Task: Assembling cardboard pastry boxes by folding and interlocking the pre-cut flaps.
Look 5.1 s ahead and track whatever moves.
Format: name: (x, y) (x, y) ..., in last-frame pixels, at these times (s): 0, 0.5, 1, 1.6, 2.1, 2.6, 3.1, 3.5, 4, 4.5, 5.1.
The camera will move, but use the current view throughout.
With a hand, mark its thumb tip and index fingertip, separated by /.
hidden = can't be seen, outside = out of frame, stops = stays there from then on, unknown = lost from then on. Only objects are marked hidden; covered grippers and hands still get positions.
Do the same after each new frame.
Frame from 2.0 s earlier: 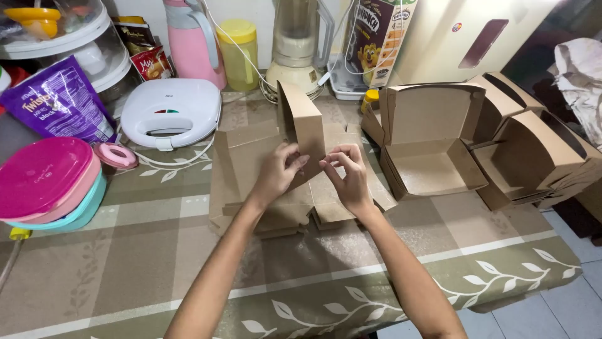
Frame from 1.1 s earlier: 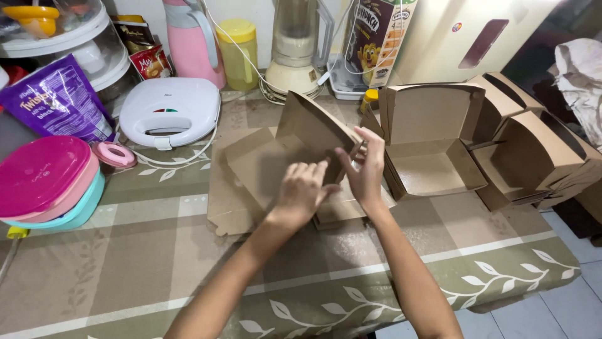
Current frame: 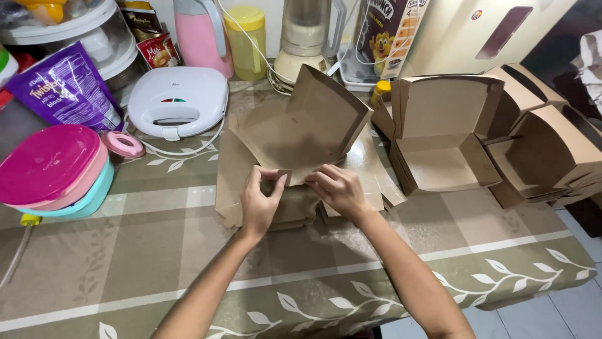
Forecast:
left hand: (284, 178)/(275, 175) (281, 183)/(292, 177) (282, 185)/(290, 183) (286, 189)/(291, 185) (287, 191)/(291, 184) (288, 190)/(292, 185) (293, 192)/(296, 185) (291, 192)/(294, 185) (284, 188)/(288, 181) (281, 194)/(287, 189) (283, 197)/(289, 192)
right hand: (308, 180)/(308, 180) (309, 182)/(310, 182) (302, 193)/(302, 194) (304, 203)/(299, 194) (300, 196)/(296, 194) (299, 192)/(297, 194) (302, 193)/(300, 190) (303, 193)/(300, 190) (303, 189)/(299, 186) (296, 201)/(295, 195) (294, 202)/(297, 198)

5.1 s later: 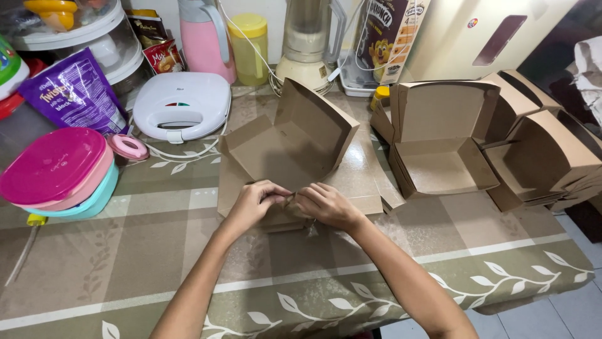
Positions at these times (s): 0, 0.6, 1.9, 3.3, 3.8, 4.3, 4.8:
brown cardboard pastry box: (293, 143) (291, 142) (293, 143) (281, 145) (288, 136) (290, 138) (294, 144)
left hand: (284, 198)/(290, 194) (284, 198)/(292, 192) (300, 208)/(293, 200) (300, 199)/(296, 191) (314, 199)/(325, 176) (320, 184)/(318, 185) (325, 198)/(325, 200)
right hand: (295, 203)/(298, 199) (298, 209)/(299, 204) (296, 200)/(293, 203) (297, 199)/(297, 194) (344, 183)/(336, 168) (338, 175)/(342, 171) (333, 181)/(334, 176)

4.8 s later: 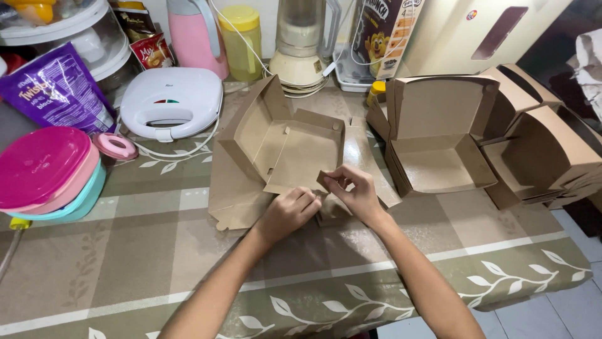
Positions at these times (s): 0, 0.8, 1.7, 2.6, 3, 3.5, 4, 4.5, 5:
brown cardboard pastry box: (285, 143) (285, 142) (291, 137) (292, 139) (264, 139) (293, 152) (292, 163) (292, 157) (296, 153)
left hand: (317, 199)/(317, 201) (318, 197)/(311, 204) (313, 186)/(314, 189) (316, 205)/(310, 196) (313, 137)/(315, 123) (258, 128)/(232, 104) (249, 154)/(254, 162) (245, 140)/(245, 133) (250, 141)/(255, 145)
right hand: (326, 181)/(327, 176) (326, 186)/(318, 187) (321, 186)/(313, 182) (316, 182)/(315, 182) (312, 182)/(335, 138) (341, 151)/(339, 131) (327, 143)/(322, 149) (332, 131)/(332, 135) (339, 136)/(334, 139)

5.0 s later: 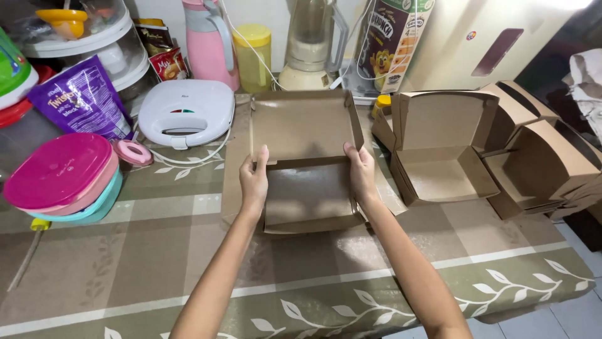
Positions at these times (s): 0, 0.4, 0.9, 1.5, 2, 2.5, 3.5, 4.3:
brown cardboard pastry box: (306, 162) (310, 172) (301, 161) (291, 154) (293, 153) (293, 153) (275, 189) (270, 188)
stack of nested cardboard boxes: (438, 148) (438, 148) (438, 148) (438, 148) (433, 141) (429, 109) (298, 124) (301, 134)
left hand: (262, 150)/(266, 154) (268, 158)/(259, 160) (260, 154)/(251, 158) (274, 166)/(239, 145) (255, 162)/(246, 151) (255, 161)/(247, 152) (250, 160)/(247, 152) (245, 164)/(247, 140)
right hand: (347, 146)/(342, 149) (354, 154)/(369, 133) (338, 163)/(350, 135) (421, 218)/(416, 190) (407, 190)/(406, 190) (404, 173)/(400, 179) (288, 189)/(279, 186) (294, 194)/(290, 195)

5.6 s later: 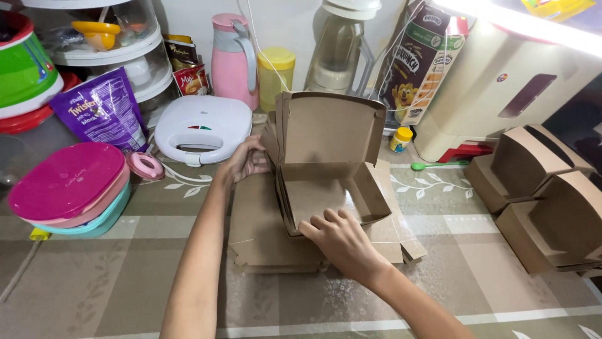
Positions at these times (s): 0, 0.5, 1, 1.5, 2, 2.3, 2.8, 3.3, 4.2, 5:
left hand: (262, 151)/(261, 132) (257, 142)/(267, 142) (261, 143)/(268, 137) (261, 145)/(266, 143) (269, 143)/(269, 144) (262, 144)/(264, 133) (257, 135)/(251, 134) (305, 206)/(284, 181) (283, 204)/(287, 167) (334, 233)/(337, 215)
right hand: (334, 231)/(308, 228) (332, 230)/(309, 227) (336, 224)/(319, 221) (301, 236)/(304, 215) (277, 152)/(295, 122) (276, 155)/(290, 123) (273, 154)/(290, 141) (380, 192)/(376, 188) (364, 206)/(365, 184) (389, 201)/(383, 199)

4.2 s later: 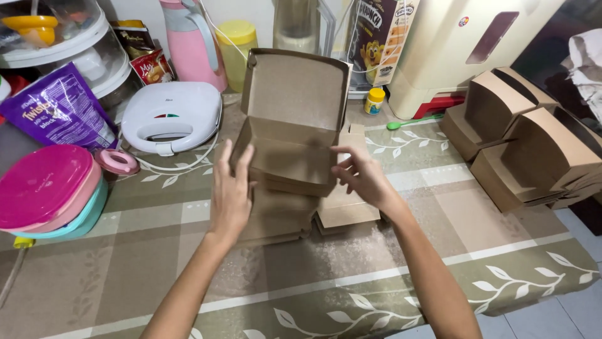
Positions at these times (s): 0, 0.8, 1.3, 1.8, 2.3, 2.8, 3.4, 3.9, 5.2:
stack of nested cardboard boxes: (292, 124) (295, 122) (296, 123) (301, 115) (304, 115) (303, 113) (300, 118) (253, 114) (313, 132)
left hand: (254, 181)/(250, 145) (306, 202)/(306, 185) (276, 200)/(269, 185) (268, 164)/(272, 164) (281, 157)/(276, 165) (257, 151)/(262, 148) (279, 157)/(263, 152) (251, 148)/(260, 150) (276, 133)/(257, 142)
right hand: (334, 172)/(333, 151) (361, 165)/(355, 164) (280, 186)/(269, 162) (307, 176)/(307, 162) (297, 165)/(302, 164) (297, 173)/(290, 152) (373, 127)/(368, 137) (318, 172)/(332, 146) (369, 131)/(357, 143)

